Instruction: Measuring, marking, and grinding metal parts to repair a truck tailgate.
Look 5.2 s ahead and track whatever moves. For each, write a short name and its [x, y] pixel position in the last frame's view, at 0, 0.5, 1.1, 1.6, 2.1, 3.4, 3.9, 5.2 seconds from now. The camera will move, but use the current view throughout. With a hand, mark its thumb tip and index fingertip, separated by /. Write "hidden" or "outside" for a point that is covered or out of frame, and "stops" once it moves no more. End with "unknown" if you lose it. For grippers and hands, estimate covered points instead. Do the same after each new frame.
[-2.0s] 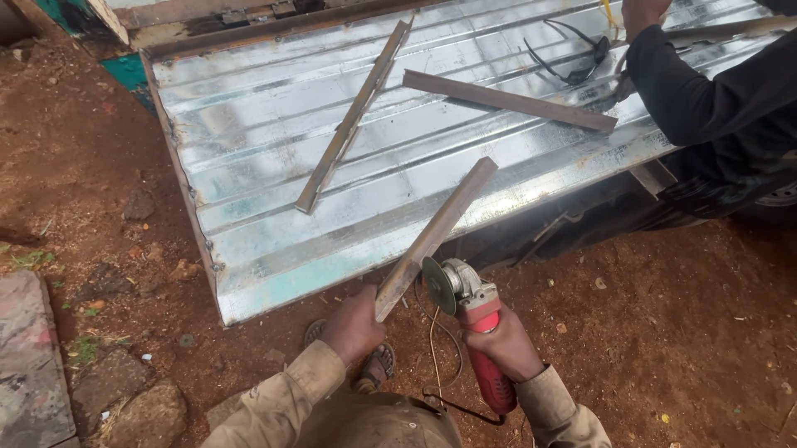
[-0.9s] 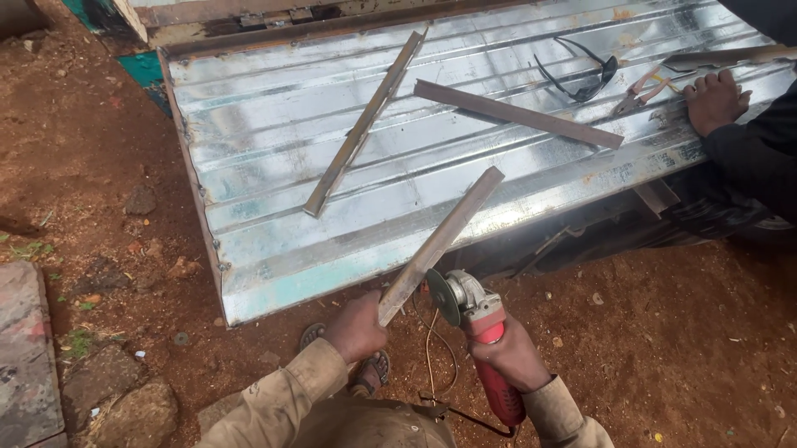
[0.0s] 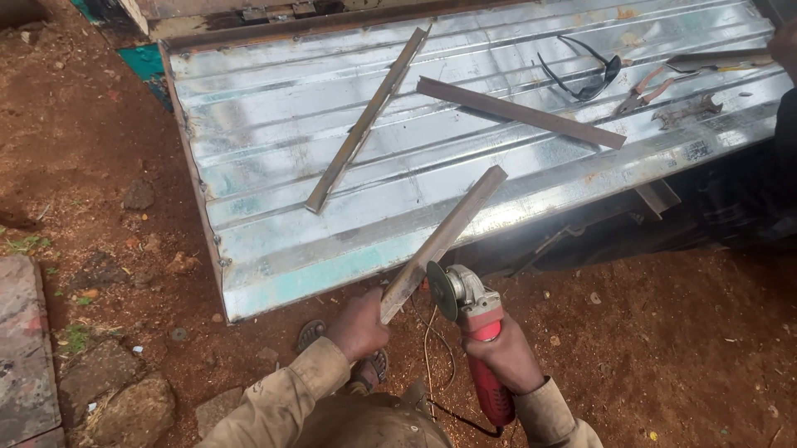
rusty notched angle iron: [441, 244] [441, 243] [443, 244] [444, 245] [439, 239] [390, 250] stops
left hand: [384, 327]/[381, 305] [385, 327]/[383, 300] [386, 327]/[385, 306] [386, 328]/[386, 305] [386, 323]/[384, 299] [328, 234]/[334, 231] [334, 232]/[340, 229] [337, 235]/[338, 230]
right hand: [465, 343]/[471, 321] [461, 342]/[468, 324] [465, 342]/[469, 325] [465, 342]/[471, 321] [465, 337]/[472, 315] [464, 339]/[470, 313] [463, 341]/[469, 320] [457, 329]/[469, 305]

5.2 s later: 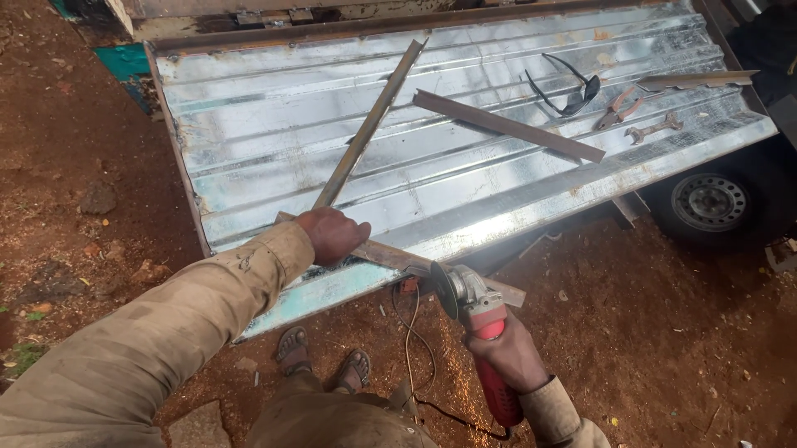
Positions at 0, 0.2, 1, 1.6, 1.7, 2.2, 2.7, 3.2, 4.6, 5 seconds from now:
red angle grinder: [487, 325] [487, 322] [491, 320] [491, 321] [493, 318] [526, 375] [530, 383] [514, 378] [487, 363] [486, 361]
rusty notched angle iron: [398, 259] [401, 259] [404, 255] [405, 255] [406, 254] [403, 264] [422, 250] [429, 265] [430, 255] [431, 254]
left hand: [345, 243]/[346, 238] [344, 244]/[346, 238] [345, 242]/[349, 239] [345, 242]/[349, 239] [346, 242]/[350, 239] [328, 261]/[326, 243] [377, 341]/[358, 310] [383, 364]/[369, 347] [388, 317]/[410, 327] [389, 317]/[411, 326]
right hand: [469, 339]/[478, 314] [469, 336]/[477, 311] [473, 333]/[484, 311] [475, 336]/[486, 307] [477, 333]/[486, 309] [505, 386]/[508, 372] [513, 393]/[514, 376] [498, 390]/[498, 374] [476, 385]/[473, 357] [476, 383]/[473, 355]

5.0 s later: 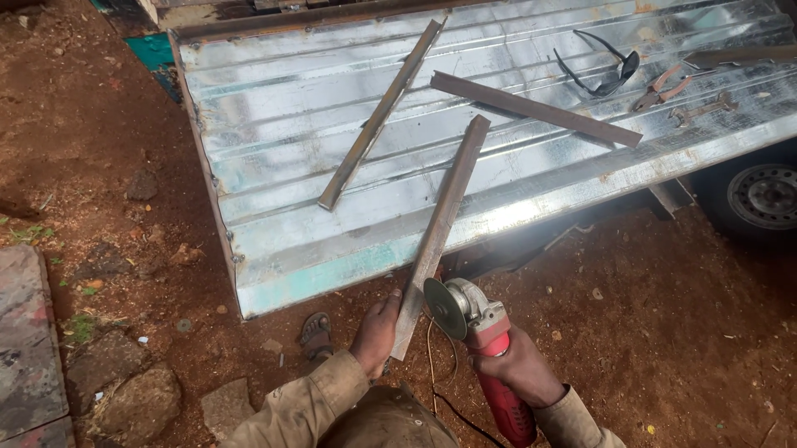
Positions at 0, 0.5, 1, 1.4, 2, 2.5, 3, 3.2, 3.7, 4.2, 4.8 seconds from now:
red angle grinder: [491, 341] [487, 340] [489, 337] [488, 336] [490, 336] [491, 339] [491, 340] [491, 341] [502, 354] [519, 361] [513, 351]
rusty notched angle iron: [438, 234] [440, 229] [444, 225] [444, 227] [448, 228] [449, 226] [453, 230] [453, 228] [457, 232] [432, 247] [410, 238]
left hand: [394, 294]/[417, 305] [392, 293]/[414, 311] [394, 292]/[415, 309] [395, 291]/[416, 307] [399, 290]/[420, 307] [400, 287]/[418, 312] [402, 287]/[421, 308] [402, 287]/[420, 306] [405, 287]/[423, 306] [390, 342]/[371, 303] [326, 299]/[325, 274]
right hand: [478, 361]/[478, 335] [474, 359]/[475, 333] [475, 357]/[477, 330] [473, 357]/[476, 331] [474, 356]/[479, 331] [474, 357]/[482, 332] [473, 357]/[479, 337] [475, 357]/[482, 331] [485, 373]/[490, 354] [502, 382]/[506, 364] [499, 373]/[501, 355]

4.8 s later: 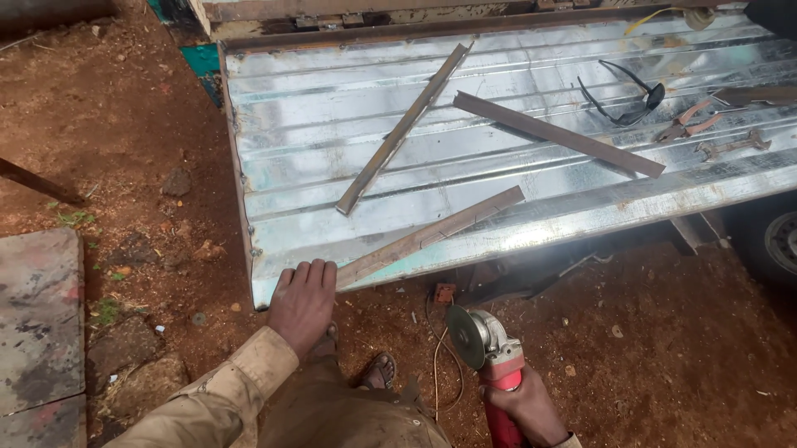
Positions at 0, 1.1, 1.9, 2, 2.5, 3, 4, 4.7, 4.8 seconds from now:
red angle grinder: [502, 371] [448, 353] [440, 332] [441, 332] [437, 331] [442, 333] [444, 324] stops
rusty notched angle iron: [408, 243] [418, 274] [412, 278] [413, 279] [410, 280] [411, 277] stops
left hand: [322, 291]/[324, 267] [339, 239]/[337, 232] [345, 237]/[344, 232] stops
right hand: [484, 391]/[490, 374] [425, 366]/[438, 345] [420, 345]/[434, 323] [420, 345]/[434, 323] [416, 342]/[430, 322] [421, 347]/[435, 323] [422, 338]/[438, 317] [428, 342]/[441, 323] [425, 339]/[441, 313]

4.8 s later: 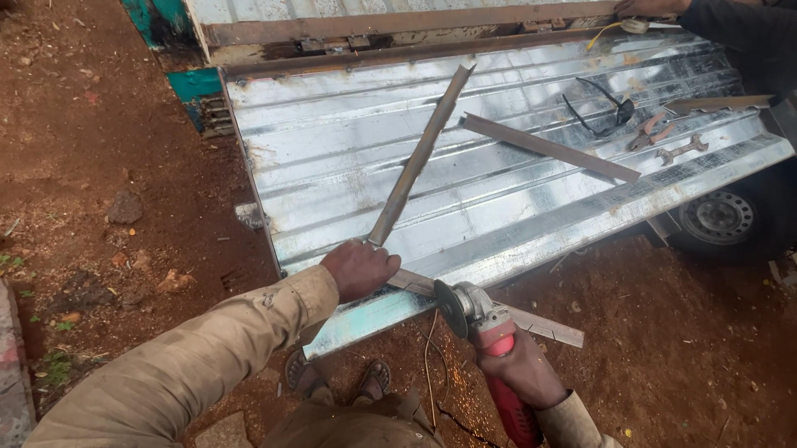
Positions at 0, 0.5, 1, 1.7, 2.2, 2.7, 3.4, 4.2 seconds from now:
red angle grinder: [496, 341] [496, 343] [533, 381] [553, 393] [565, 410] [570, 419] [553, 441] [538, 417]
rusty notched angle iron: [460, 299] [460, 297] [456, 295] [455, 279] [489, 287] [484, 292] [424, 272] [441, 210]
left hand: [385, 268]/[378, 265] [385, 268]/[381, 263] [379, 266]/[371, 263] [456, 398]/[421, 359] [516, 397]/[470, 357] [508, 349]/[462, 327] [454, 149]/[431, 152] [411, 87]/[415, 89]
right hand: [481, 360]/[486, 331] [483, 359]/[485, 334] [515, 398]/[516, 382] [539, 408]/[540, 389] [554, 425]/[553, 408] [555, 435]/[555, 407] outside/[540, 431] [526, 430]/[522, 410]

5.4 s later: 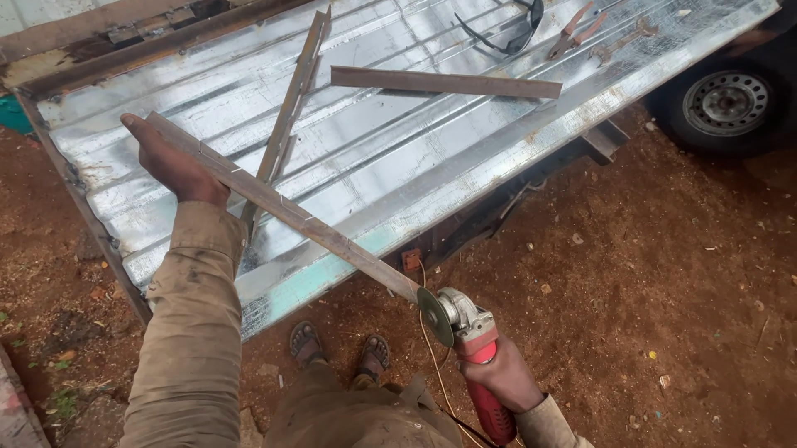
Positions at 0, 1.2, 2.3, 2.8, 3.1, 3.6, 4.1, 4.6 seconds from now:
red angle grinder: [477, 348] [475, 348] [469, 337] [465, 324] [467, 325] [473, 341] stops
left hand: [125, 124]/[154, 113] [129, 119]/[160, 107] [143, 104]/[180, 122] [155, 100]/[179, 130] [154, 100]/[177, 132] [160, 98]/[185, 121] stops
right hand: [464, 365]/[468, 341] [461, 364]/[467, 338] [456, 358]/[462, 339] [452, 345]/[456, 329] [453, 346]/[458, 328] [459, 362]/[467, 342] stops

